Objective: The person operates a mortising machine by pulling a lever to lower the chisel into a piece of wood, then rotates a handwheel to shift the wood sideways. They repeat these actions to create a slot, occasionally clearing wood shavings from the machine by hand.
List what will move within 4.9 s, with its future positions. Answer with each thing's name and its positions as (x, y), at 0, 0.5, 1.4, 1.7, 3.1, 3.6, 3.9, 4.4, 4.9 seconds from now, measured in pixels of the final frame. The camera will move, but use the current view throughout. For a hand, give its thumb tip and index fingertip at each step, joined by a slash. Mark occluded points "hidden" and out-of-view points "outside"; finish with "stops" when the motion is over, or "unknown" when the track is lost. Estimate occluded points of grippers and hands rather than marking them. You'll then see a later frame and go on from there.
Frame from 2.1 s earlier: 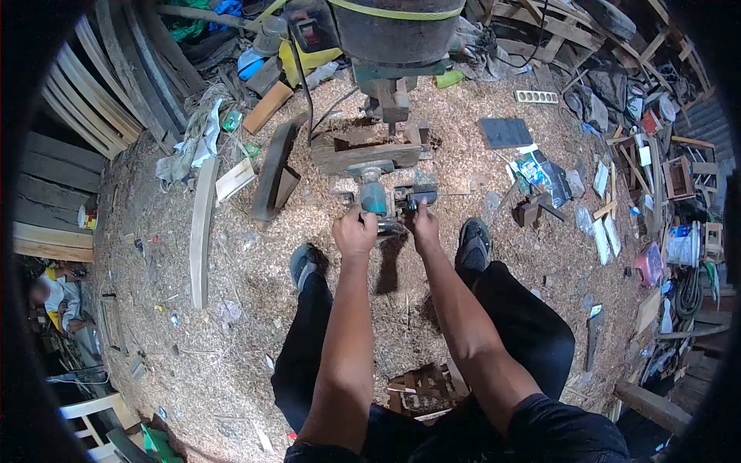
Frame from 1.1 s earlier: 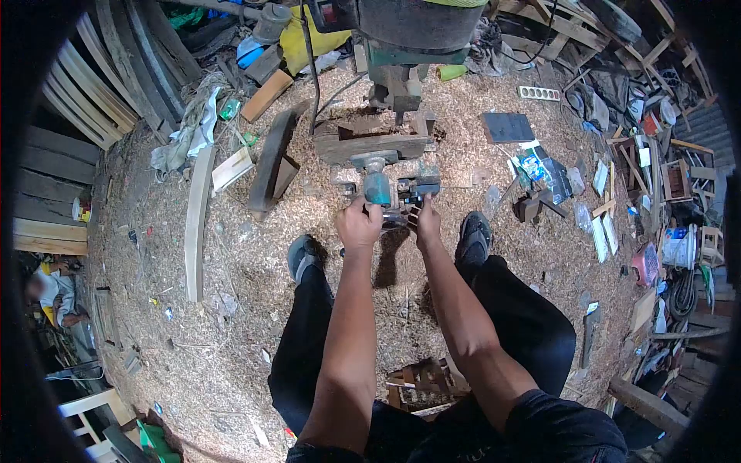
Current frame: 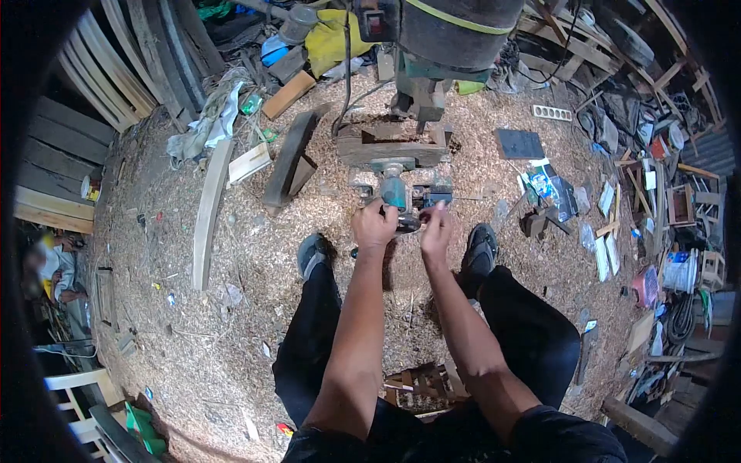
round metal handwheel: (402, 223) (399, 222) (391, 224) (391, 224) (395, 225) (385, 222) stops
metal lever with black ball knob: (355, 252) (355, 252) (373, 245) (374, 244) (391, 243) (381, 241) (381, 240) (382, 240) (376, 243)
left hand: (389, 205)/(384, 205) (381, 207)/(382, 208) (373, 252)/(358, 248) (379, 253)/(354, 239) (378, 206)/(375, 205) (385, 255)/(377, 242) (380, 248)/(374, 241) (383, 246)/(379, 246) (380, 240)/(372, 241)
right hand: (437, 205)/(422, 216) (426, 201)/(407, 218) (419, 245)/(418, 251) (417, 248)/(416, 254) (416, 213)/(407, 218) (409, 213)/(400, 215) stops

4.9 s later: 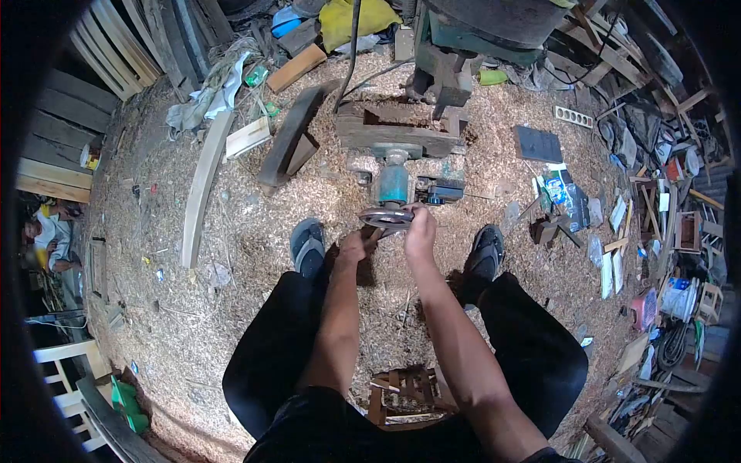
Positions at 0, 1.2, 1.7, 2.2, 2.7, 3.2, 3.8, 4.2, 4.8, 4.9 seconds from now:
round metal handwheel: (387, 218) (421, 218) (428, 219) (444, 222) (431, 221) (427, 220) (429, 230) stops
metal lever with black ball knob: (375, 235) (420, 234) (438, 242) (439, 241) (437, 244) (431, 248) (428, 251) (435, 253) stops
left hand: (380, 232)/(371, 232) (419, 235)/(412, 225) (399, 237)/(399, 230) (428, 223)/(426, 217) (412, 222)/(416, 217) (405, 221)/(403, 210) (401, 238)/(399, 227) (410, 260)/(411, 249) (415, 243)/(415, 223) (410, 232)/(412, 213)
right hand: (421, 206)/(405, 210) (458, 214)/(445, 218) (455, 250)/(457, 242) (463, 243)/(461, 252) (450, 252)/(455, 256) (429, 259)/(438, 259) (434, 267)/(444, 261) (526, 269)/(522, 251) (489, 228)/(495, 214) (504, 219)/(505, 205)

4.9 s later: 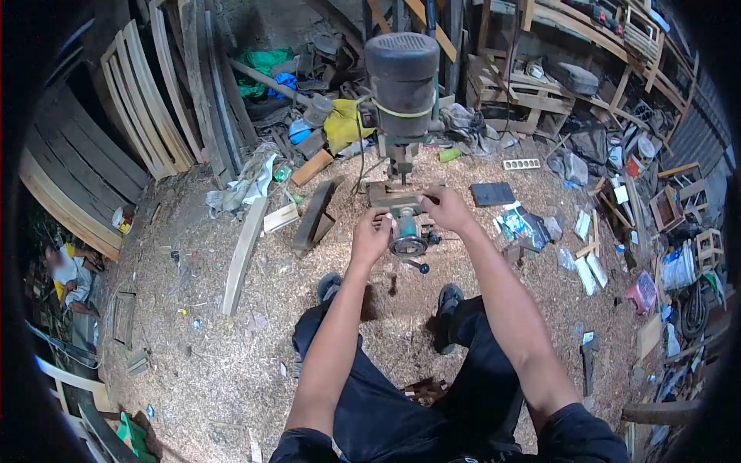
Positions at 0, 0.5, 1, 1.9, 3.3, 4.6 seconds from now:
left hand: (386, 217)/(387, 212) (379, 204)/(378, 203) (391, 233)/(398, 238) (390, 234)/(396, 242) (386, 238)/(397, 245) (383, 234)/(392, 238)
right hand: (420, 201)/(426, 201) (421, 197)/(425, 194) (407, 229)/(412, 234) (414, 228)/(416, 238) (419, 231)/(417, 241) (408, 228)/(413, 236)

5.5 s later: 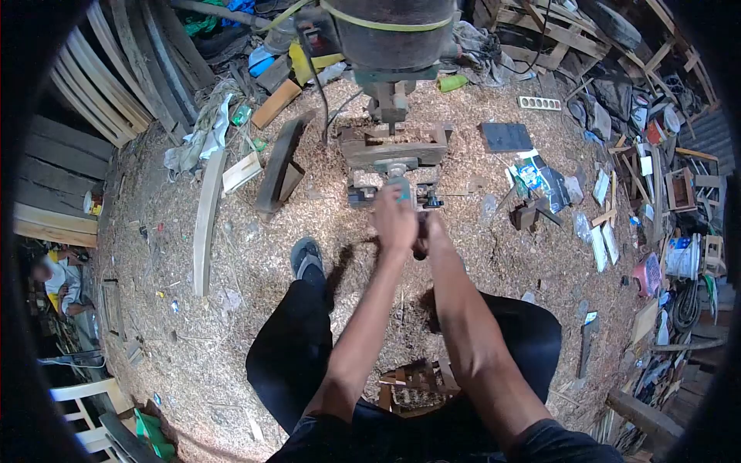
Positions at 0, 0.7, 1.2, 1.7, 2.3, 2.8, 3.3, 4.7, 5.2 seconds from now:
curved wooden workpiece with slot: (394, 150) (394, 150) (394, 150) (394, 150) (394, 150) (394, 148) (417, 151) stops
left hand: (400, 198)/(399, 190) (353, 200)/(371, 185) (370, 217)/(378, 207) (367, 218)/(378, 206) (388, 215)/(392, 201) (355, 157)/(350, 152) (375, 164)/(366, 152) (368, 197)/(378, 191) (372, 212)/(378, 198)
right hand: (419, 209)/(408, 210) (425, 215)/(443, 214) (425, 213)/(441, 211) (435, 214)/(450, 220) (440, 213)/(453, 216) (441, 146)/(449, 139) (458, 144)/(466, 139) (424, 199)/(429, 200) (431, 207)/(438, 206)

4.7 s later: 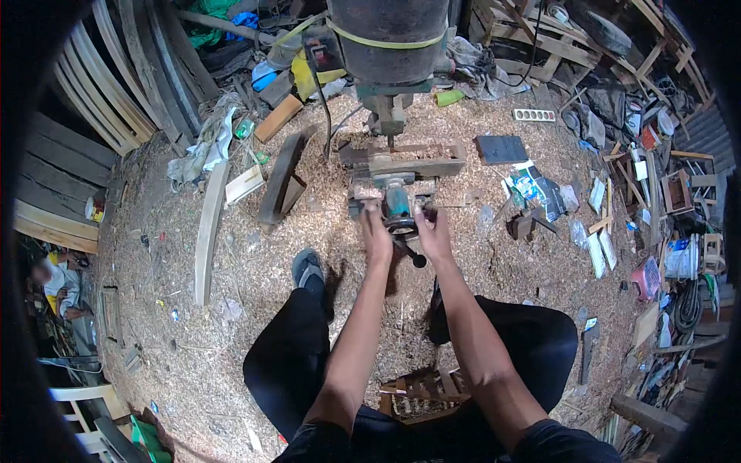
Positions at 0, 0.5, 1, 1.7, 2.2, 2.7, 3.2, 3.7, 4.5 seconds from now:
curved wooden workpiece with slot: (416, 163) (416, 163) (416, 163) (413, 162) (377, 164) (363, 164) (365, 164) (372, 166) (372, 166)
left hand: (368, 206)/(378, 201) (372, 220)/(377, 207) (371, 219)/(373, 210) (357, 155)/(359, 157) (324, 167)/(325, 163) (314, 168)/(316, 164) (330, 170)/(314, 165) (338, 199)/(337, 196) (361, 223)/(351, 218)
right hand: (422, 209)/(427, 210) (429, 217)/(436, 216) (427, 218)/(428, 220) (459, 156)/(462, 151) (425, 162)/(426, 155) (409, 162)/(412, 154) (411, 161)/(414, 152) (420, 182)/(420, 185) (438, 211)/(435, 209)

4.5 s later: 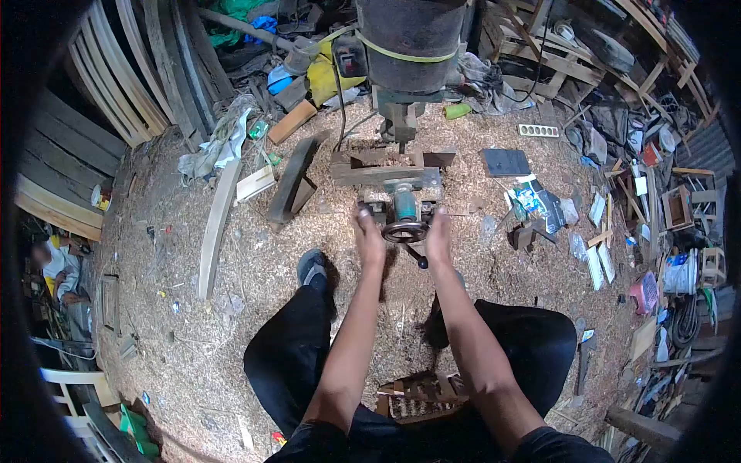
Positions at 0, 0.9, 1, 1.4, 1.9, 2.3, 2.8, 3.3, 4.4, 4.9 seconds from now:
left hand: (370, 224)/(360, 220) (367, 221)/(363, 221) (381, 225)/(368, 221) (377, 227)/(364, 227) (393, 198)/(376, 188) (380, 214)/(383, 210) (373, 224)/(384, 231) (387, 206)/(390, 218) (386, 215)/(393, 220) (408, 208)/(405, 215)
right hand: (444, 213)/(440, 212) (446, 223)/(439, 227) (465, 223)/(447, 226) (455, 208)/(439, 211) (444, 210)/(430, 218) (425, 198)/(424, 209) (397, 202)/(404, 212) (410, 210)/(412, 218) (408, 205)/(410, 225) (427, 212)/(412, 225)

